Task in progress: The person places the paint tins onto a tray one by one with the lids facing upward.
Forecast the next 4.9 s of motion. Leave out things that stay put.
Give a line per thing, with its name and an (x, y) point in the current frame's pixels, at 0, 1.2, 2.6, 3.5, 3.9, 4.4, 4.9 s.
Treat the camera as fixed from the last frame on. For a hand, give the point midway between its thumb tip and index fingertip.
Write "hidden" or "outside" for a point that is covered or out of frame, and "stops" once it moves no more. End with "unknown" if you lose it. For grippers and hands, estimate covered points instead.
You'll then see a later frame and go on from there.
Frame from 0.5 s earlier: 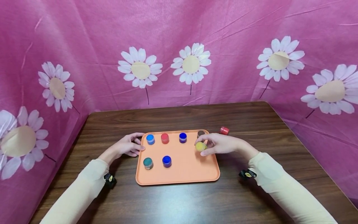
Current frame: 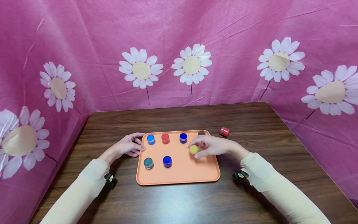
yellow paint tin: (194, 150) (188, 156) stops
red paint tin: (225, 132) (225, 132) (225, 132) (225, 132) (225, 132) (222, 136) (221, 144)
right hand: (196, 154) (189, 161) (190, 161) (217, 124) (222, 129) (221, 137) (219, 148)

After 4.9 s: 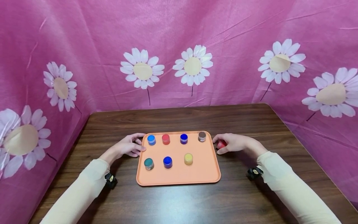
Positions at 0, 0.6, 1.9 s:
red paint tin: (222, 145) (217, 143) (202, 157)
right hand: (220, 149) (218, 149) (204, 163)

